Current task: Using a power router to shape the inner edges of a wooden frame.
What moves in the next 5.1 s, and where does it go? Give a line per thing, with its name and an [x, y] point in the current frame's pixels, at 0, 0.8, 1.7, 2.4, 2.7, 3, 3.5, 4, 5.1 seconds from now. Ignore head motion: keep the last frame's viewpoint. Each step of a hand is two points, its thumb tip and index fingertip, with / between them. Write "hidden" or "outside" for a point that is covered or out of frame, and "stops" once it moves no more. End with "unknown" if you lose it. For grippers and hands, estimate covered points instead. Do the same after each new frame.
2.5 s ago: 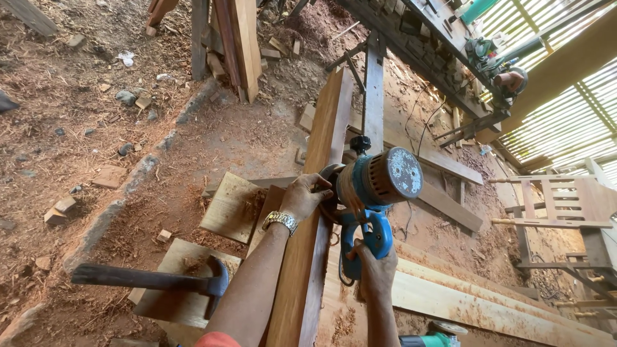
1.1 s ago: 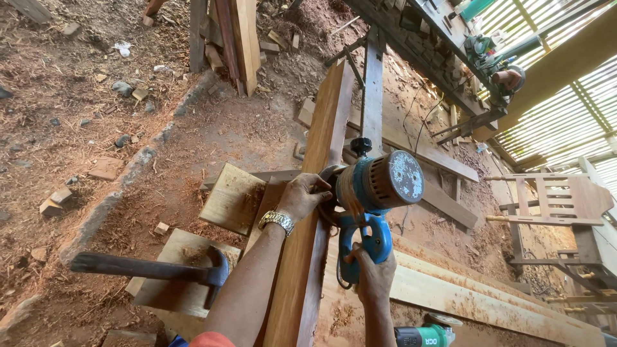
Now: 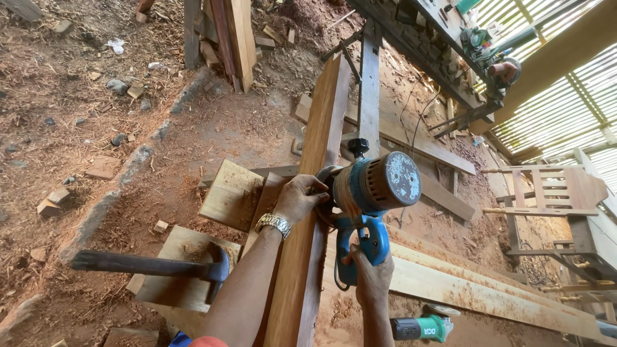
blue power router: [368, 192] [370, 196] [367, 199] [370, 212] [373, 216] [376, 219] [376, 217] [378, 216] [380, 213]
left hand: [329, 196]/[325, 189] [329, 201]/[325, 192] [328, 206]/[324, 197] [330, 220]/[326, 210] [332, 223]/[328, 213] [334, 227]/[331, 217] [335, 227]/[331, 215] [336, 223]/[333, 213] [338, 220]/[335, 210]
right hand: [355, 249]/[363, 232] [354, 252]/[364, 238] [355, 257]/[365, 239] [358, 272]/[370, 251] [357, 281]/[372, 256] [362, 282]/[375, 261] [361, 279]/[374, 259] [363, 276]/[372, 258] [364, 272]/[374, 255]

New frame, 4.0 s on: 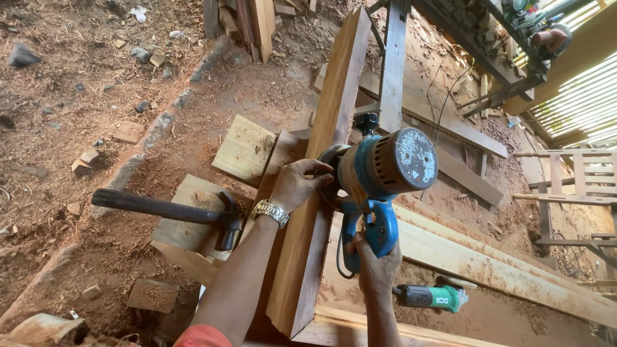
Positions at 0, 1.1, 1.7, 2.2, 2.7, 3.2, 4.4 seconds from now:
blue power router: [379, 172] [381, 169] [380, 167] [379, 165] [380, 165] [379, 163] [380, 155]
left hand: [332, 179]/[330, 169] [335, 176]/[332, 166] [334, 174]/[332, 164] [334, 173]/[332, 163] [334, 172]/[332, 161] [335, 171]/[332, 161] [337, 164]/[335, 156]
right hand: [359, 235]/[372, 217] [362, 232]/[373, 214] [363, 228]/[374, 211] [363, 228]/[375, 210] [363, 227]/[374, 214] [364, 225]/[376, 205] [365, 218]/[377, 198]

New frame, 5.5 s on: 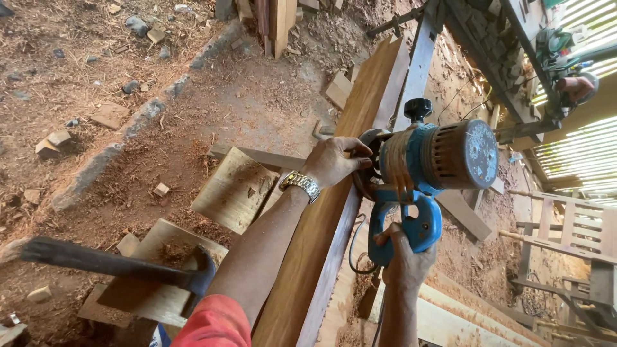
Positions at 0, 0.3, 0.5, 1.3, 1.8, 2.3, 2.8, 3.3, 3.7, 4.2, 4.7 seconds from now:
left hand: [370, 164]/[368, 155] [370, 164]/[368, 154] [369, 165]/[369, 155] [371, 162]/[370, 151] [371, 162]/[370, 151] [372, 161]/[371, 150] [372, 158]/[371, 147] [372, 161]/[370, 150] [372, 157]/[372, 146] [376, 156]/[373, 145] [378, 154]/[374, 144]

